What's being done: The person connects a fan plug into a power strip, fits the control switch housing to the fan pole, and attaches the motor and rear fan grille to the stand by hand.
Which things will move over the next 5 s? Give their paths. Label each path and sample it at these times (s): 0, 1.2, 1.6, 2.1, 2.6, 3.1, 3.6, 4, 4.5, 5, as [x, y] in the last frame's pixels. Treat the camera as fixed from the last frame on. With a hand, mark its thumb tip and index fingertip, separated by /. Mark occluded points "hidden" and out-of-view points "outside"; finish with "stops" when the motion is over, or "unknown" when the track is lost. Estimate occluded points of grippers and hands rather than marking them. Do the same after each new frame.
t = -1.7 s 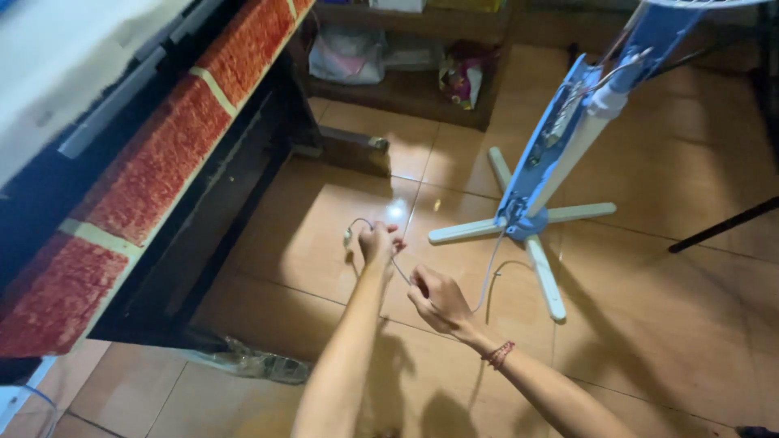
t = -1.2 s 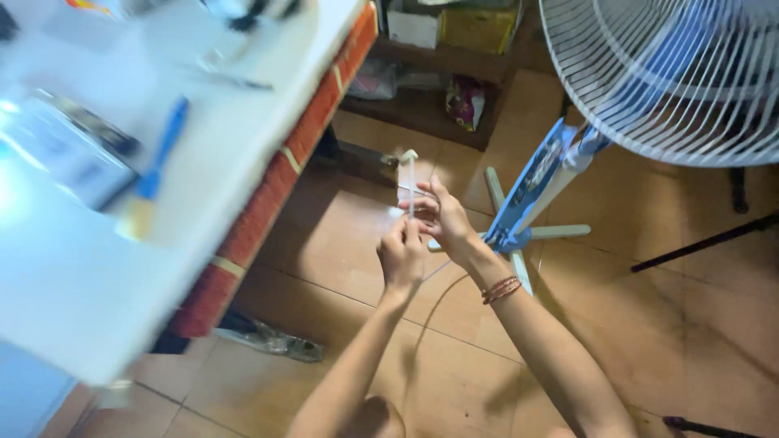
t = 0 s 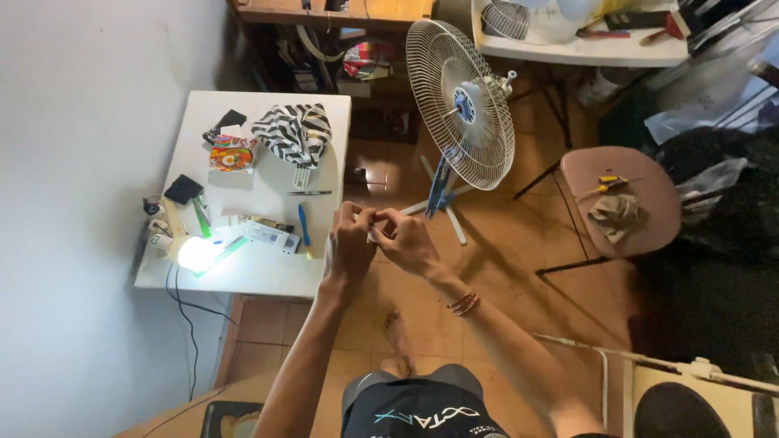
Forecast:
fan power plug with grey cord: [371, 229] [224, 286] [176, 231] [146, 225] [123, 224] [149, 245] [175, 246] [177, 245] [176, 240] [172, 232]
left hand: [384, 228]/[374, 217] [211, 302]/[203, 284] [135, 280]/[101, 243] [113, 282]/[119, 266] [115, 255]/[93, 239] [125, 254]/[123, 246] [158, 262]/[156, 243] [156, 237]/[156, 223] [158, 241]/[161, 226] [163, 243]/[158, 222]
right hand: [367, 230]/[367, 218] [212, 294]/[212, 285] [140, 241]/[137, 231] [111, 229]/[102, 221] [74, 231]/[61, 222] [114, 251]/[107, 243] [163, 243]/[164, 238] [156, 238]/[163, 235] [160, 233]/[162, 228] [155, 231]/[147, 223]

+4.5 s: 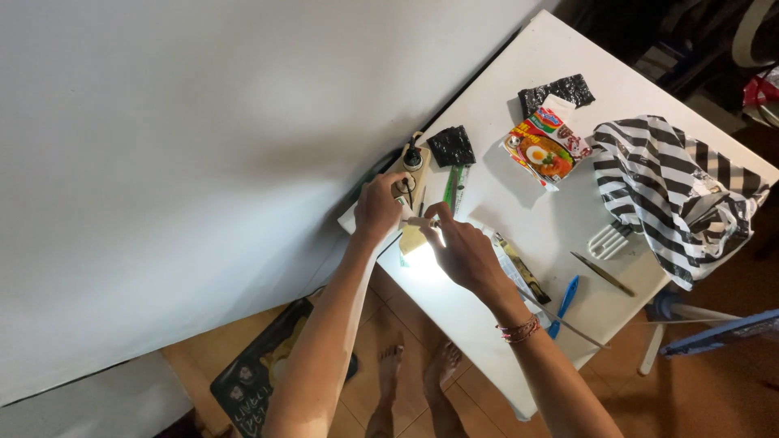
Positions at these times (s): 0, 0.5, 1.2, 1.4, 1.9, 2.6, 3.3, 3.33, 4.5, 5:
fan power plug with grey cord: [416, 223] [411, 203] [447, 212] [551, 231] outside hidden outside outside outside outside
left hand: [391, 198]/[403, 178] [397, 209]/[406, 177] [445, 219]/[443, 200] [545, 239]/[541, 216] outside unknown
right hand: [426, 233]/[427, 220] [416, 217]/[413, 198] [446, 218]/[441, 202] [556, 239]/[552, 225] outside outside outside outside outside outside

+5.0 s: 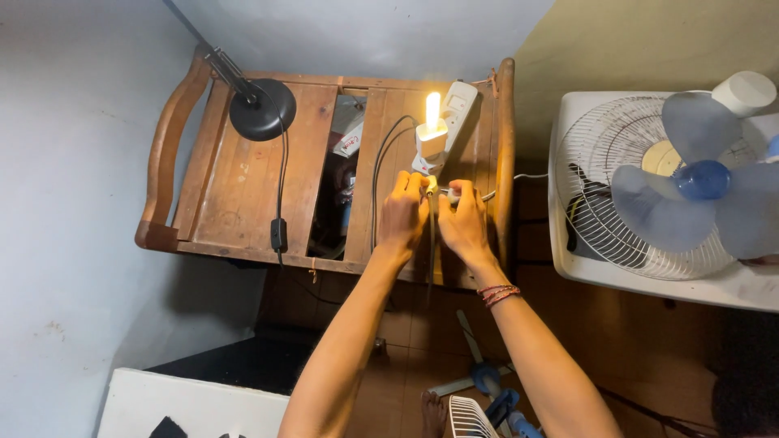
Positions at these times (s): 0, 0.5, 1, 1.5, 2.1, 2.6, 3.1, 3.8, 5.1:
fan power plug with grey cord: [431, 185] [443, 181] [443, 176] [443, 175] [443, 175] [442, 178] [442, 178] hidden hidden
small white plug with thin cable: [453, 195] [472, 188] [472, 188] [472, 188] [472, 188] [472, 188] [472, 188] hidden hidden
left hand: [425, 199]/[426, 187] [420, 197]/[427, 178] [443, 150]/[422, 118] [447, 142]/[426, 136] [442, 142]/[424, 137] [415, 198]/[402, 182] outside outside outside
right hand: [440, 196]/[450, 185] [445, 184]/[453, 176] [438, 181]/[453, 173] [436, 181]/[450, 174] [439, 181]/[452, 174] [431, 217]/[439, 197] outside outside outside

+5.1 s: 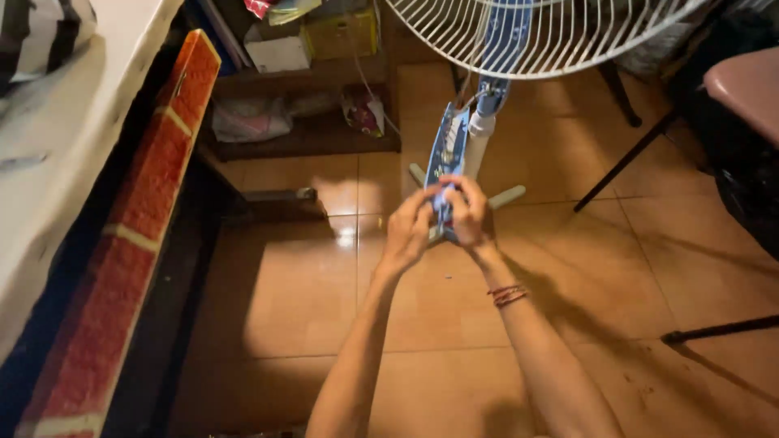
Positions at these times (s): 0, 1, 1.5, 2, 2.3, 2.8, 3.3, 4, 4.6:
blue control switch housing: [448, 164] [485, 126] [498, 124] [503, 116] [500, 116] [507, 116] [499, 120] [499, 120] [501, 114]
left hand: [429, 203]/[442, 188] [432, 177]/[417, 145] [431, 167]/[411, 143] [443, 164]/[417, 140] [441, 165]/[418, 145] [449, 161]/[418, 142] stops
right hand: [448, 190]/[440, 180] [506, 128]/[501, 112] [532, 129]/[528, 110] [496, 132]/[523, 107] [480, 130]/[505, 106] [493, 131]/[523, 107] [484, 135]/[513, 112] [484, 136]/[516, 112] [460, 146]/[512, 110]

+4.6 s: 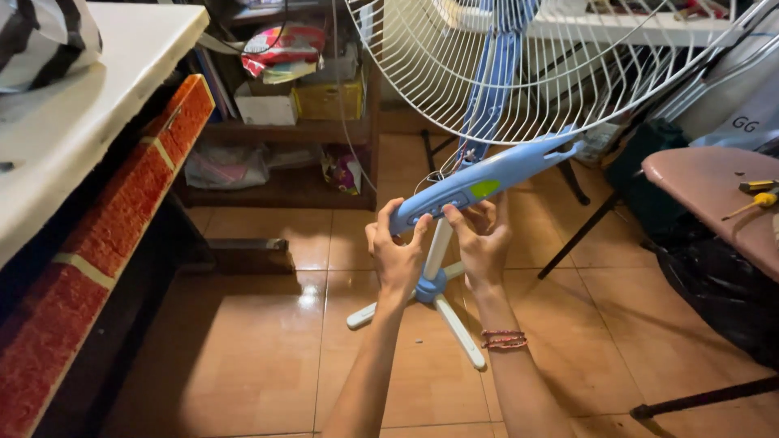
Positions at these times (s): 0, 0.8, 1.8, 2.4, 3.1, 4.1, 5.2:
right hand: [445, 206]/[493, 178] [451, 201]/[486, 178] [447, 201]/[485, 179] [452, 200]/[504, 177] [444, 204]/[503, 178] [467, 194]/[477, 189] [442, 202]/[473, 183]

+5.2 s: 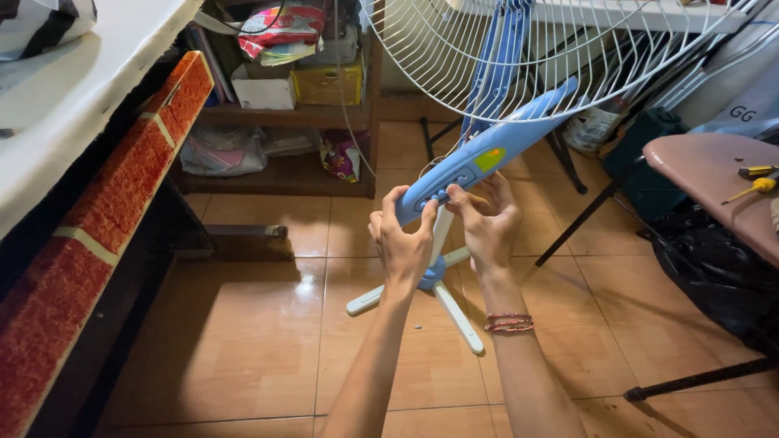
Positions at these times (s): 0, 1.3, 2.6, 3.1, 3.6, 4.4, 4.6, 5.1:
blue control switch housing: [487, 153] [486, 169] [489, 168] [488, 159] [482, 155] [488, 165] [487, 164] [486, 186]
left hand: [437, 205]/[407, 189] [426, 209]/[403, 192] [434, 207]/[403, 187] [432, 204]/[402, 181] [434, 207]/[408, 188] [434, 213]/[400, 180] [427, 221]/[397, 181] [414, 222]/[397, 187]
right hand: [448, 185]/[478, 166] [450, 186]/[469, 177] [453, 177]/[467, 185] [462, 180]/[471, 176] [456, 182]/[471, 173] [460, 179]/[469, 179] stops

